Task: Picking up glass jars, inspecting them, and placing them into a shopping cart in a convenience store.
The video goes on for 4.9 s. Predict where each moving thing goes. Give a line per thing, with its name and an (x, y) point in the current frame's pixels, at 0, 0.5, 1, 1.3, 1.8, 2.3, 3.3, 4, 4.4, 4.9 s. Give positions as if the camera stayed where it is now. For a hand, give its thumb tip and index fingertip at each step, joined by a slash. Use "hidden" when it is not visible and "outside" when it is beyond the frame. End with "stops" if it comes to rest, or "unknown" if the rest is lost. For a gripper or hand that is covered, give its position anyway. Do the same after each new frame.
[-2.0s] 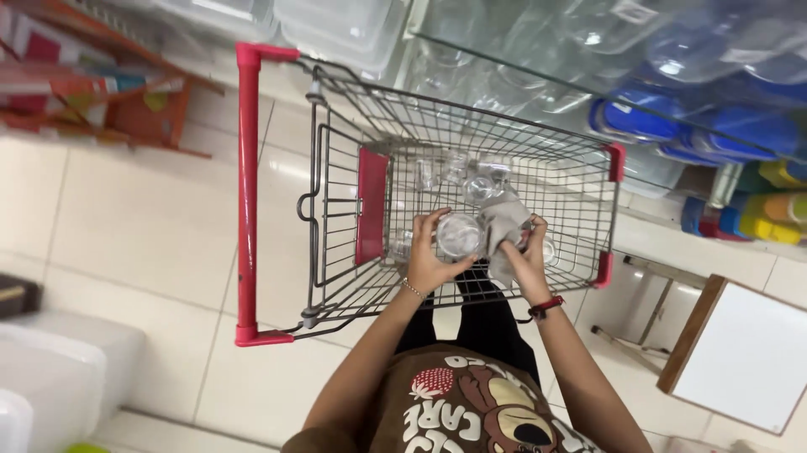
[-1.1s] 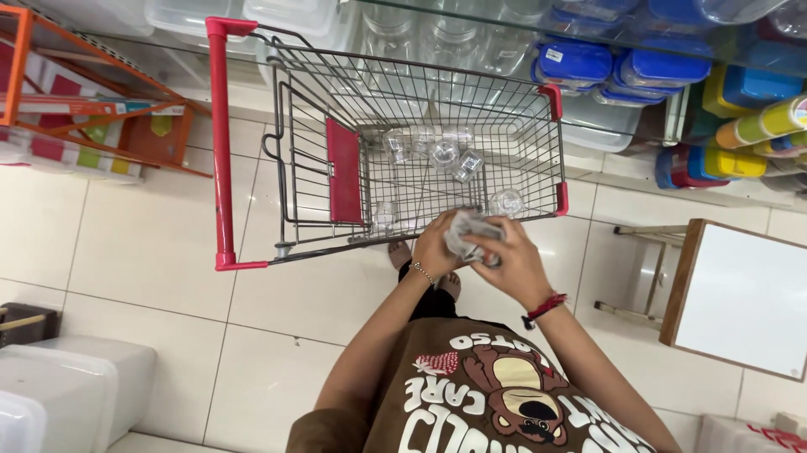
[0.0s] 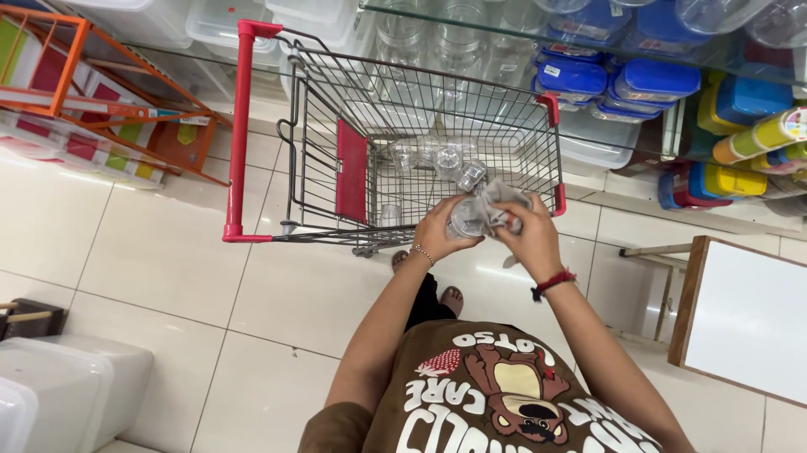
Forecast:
grey cleaning cloth: (502, 205) (483, 194) (477, 194) (474, 189) (507, 204) (497, 202) (468, 196) (489, 205) (483, 208) (496, 154)
clear lidded jar: (468, 218) (462, 218) (460, 218) (462, 220) (466, 209) (467, 214) (450, 185) (439, 183) (432, 195) (445, 194)
left hand: (480, 243)/(465, 196) (478, 242)/(460, 196) (480, 241)/(457, 195) (481, 244)/(459, 198) (483, 236)/(463, 190) (463, 192)/(457, 186) (425, 181)/(467, 182) (432, 179)/(454, 187) (430, 185)/(448, 194) (458, 197)/(428, 191)
right hand: (495, 228)/(496, 204) (490, 220)/(489, 196) (481, 215)/(476, 191) (475, 212)/(476, 185) (490, 223)/(497, 201) (481, 224)/(487, 196) (477, 233)/(482, 200) (483, 232)/(479, 210) (475, 229)/(474, 206) (482, 169)/(493, 141)

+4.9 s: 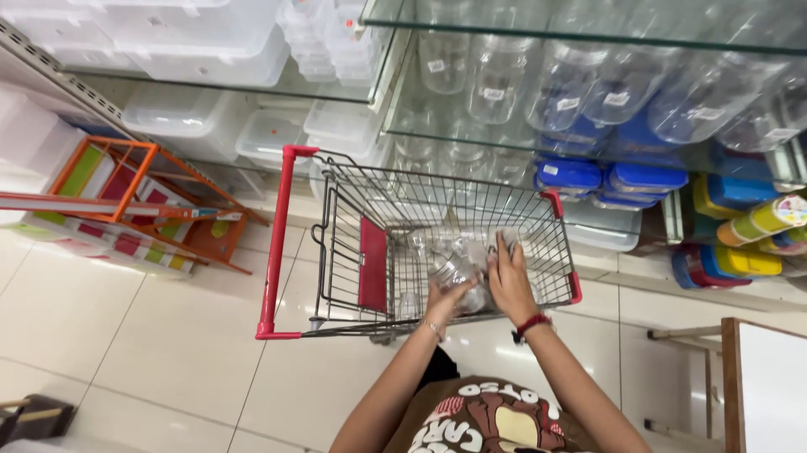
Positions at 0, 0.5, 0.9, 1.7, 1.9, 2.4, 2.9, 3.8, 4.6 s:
grey cleaning cloth: (503, 244) (490, 289) hidden hidden hidden hidden hidden hidden (446, 299)
clear lidded jar: (459, 279) (464, 288) (505, 248) outside outside outside outside hidden hidden
left hand: (471, 282)/(443, 276) (478, 309)/(455, 278) (481, 275)/(488, 239) outside outside outside outside (470, 262)/(483, 247) (451, 327)/(444, 324)
right hand: (491, 258)/(499, 233) (489, 284)/(488, 281) (498, 251)/(520, 230) outside outside outside outside (504, 237)/(491, 223) (472, 320)/(455, 304)

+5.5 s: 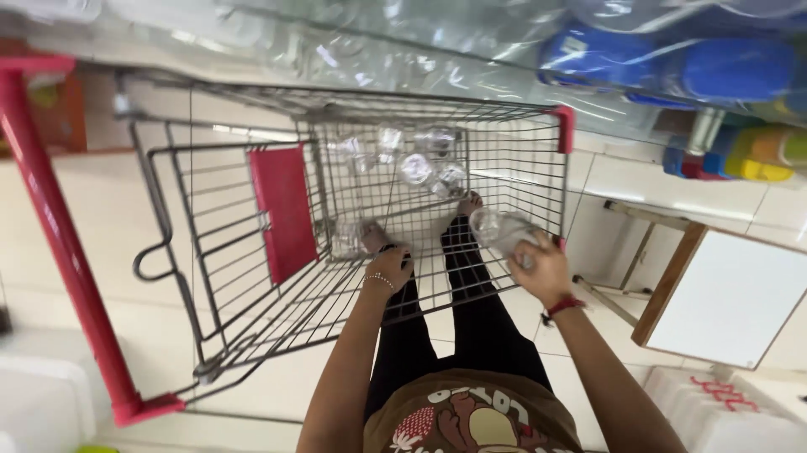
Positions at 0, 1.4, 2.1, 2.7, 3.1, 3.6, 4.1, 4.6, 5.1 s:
grey cleaning cloth: (517, 239) (491, 271) (462, 338) (476, 341) (484, 347) (478, 334) (473, 327) (500, 317) (479, 323)
clear lidded jar: (493, 229) (444, 275) (442, 303) (444, 290) (444, 279) (442, 276) (441, 270) (429, 235) (443, 241)
left hand: (412, 262)/(407, 250) (450, 315)/(437, 250) (450, 345)/(444, 290) (448, 339)/(448, 282) (451, 337)/(446, 276) (456, 337)/(444, 274) (454, 332)/(444, 268) (446, 297)/(425, 245) (420, 262)/(450, 239)
right hand: (511, 253)/(523, 256) (516, 283)/(529, 248) (463, 358)/(469, 342) (467, 354)/(475, 342) (470, 356)/(479, 341) (475, 336)/(487, 318) (480, 332)/(486, 311) (493, 319)/(502, 293) (462, 341)/(460, 316)

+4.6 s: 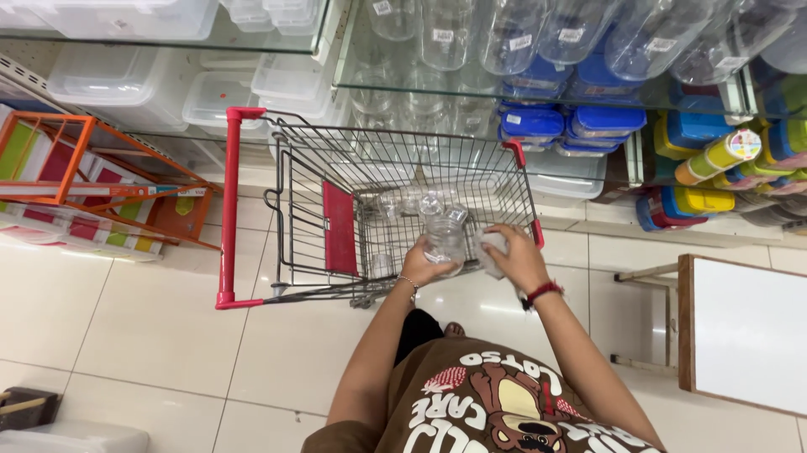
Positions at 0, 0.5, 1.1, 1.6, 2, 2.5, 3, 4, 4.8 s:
grey cleaning cloth: (492, 250) (468, 215) (476, 209) (463, 244) (466, 250) (477, 238) (475, 236) (489, 227) (453, 221)
clear lidded jar: (444, 242) (453, 238) (447, 220) (423, 214) (429, 213) (441, 232) (443, 230) (458, 240) (431, 233)
left hand: (457, 267)/(440, 235) (434, 220)/(456, 223) (443, 208)/(448, 213) (409, 208)/(433, 210) (412, 204)/(437, 208) (442, 233)/(442, 221) (452, 238)/(435, 224) (472, 274)/(449, 226) (440, 263)/(427, 221)
right hand: (486, 250)/(490, 233) (460, 231)/(456, 212) (465, 230)/(468, 207) (456, 247)/(464, 217) (456, 248)/(457, 228) (465, 235)/(471, 214) (464, 237)/(471, 214) (478, 221)/(481, 204) (442, 216)/(442, 206)

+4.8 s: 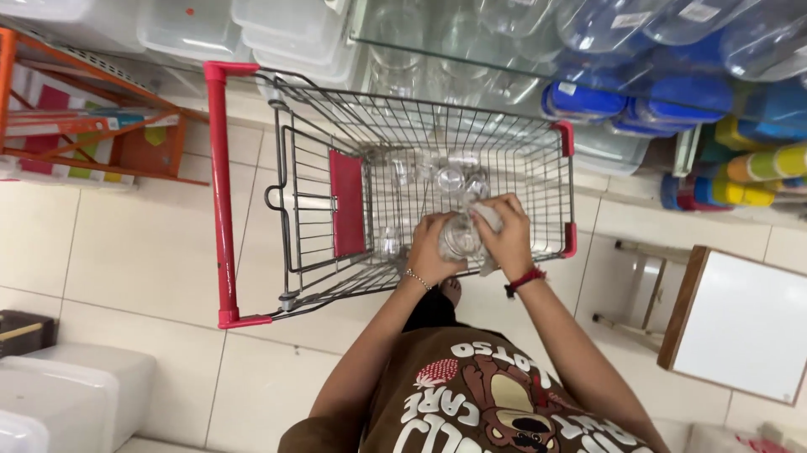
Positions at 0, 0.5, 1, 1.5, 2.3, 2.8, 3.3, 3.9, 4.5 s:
grey cleaning cloth: (487, 225) (478, 232) hidden hidden hidden hidden hidden hidden (449, 211)
clear lidded jar: (460, 238) (444, 232) (508, 180) hidden hidden hidden hidden hidden hidden
left hand: (464, 261)/(452, 213) (459, 255)/(435, 226) (469, 160)/(485, 159) unknown
right hand: (474, 218)/(476, 206) (474, 228)/(478, 210) (494, 209)/(519, 161) unknown

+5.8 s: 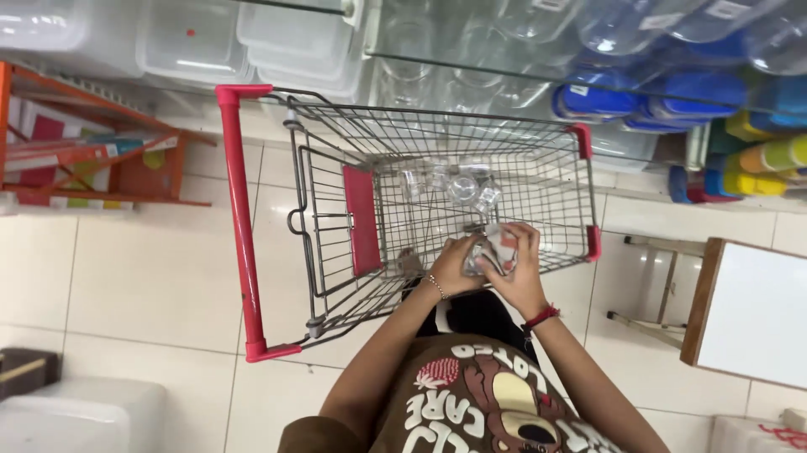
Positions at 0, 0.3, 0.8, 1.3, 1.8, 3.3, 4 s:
grey cleaning cloth: (501, 247) (510, 259) (502, 290) (499, 286) (492, 289) (525, 287) (531, 286)
small clear jar: (477, 255) (483, 273) (476, 271) (473, 267) (471, 268) (493, 253) (492, 239)
left hand: (488, 283)/(485, 239) (494, 294)/(490, 254) (489, 295)/(489, 253) (484, 288)/(478, 248) (482, 288)/(477, 246) (491, 238)/(494, 230) (474, 221)/(498, 222)
right hand: (479, 260)/(504, 223) (498, 271)/(514, 251) (504, 305)/(506, 294) (494, 295)/(496, 283) (490, 298)/(489, 287) (517, 284)/(520, 269) (523, 283)/(530, 268)

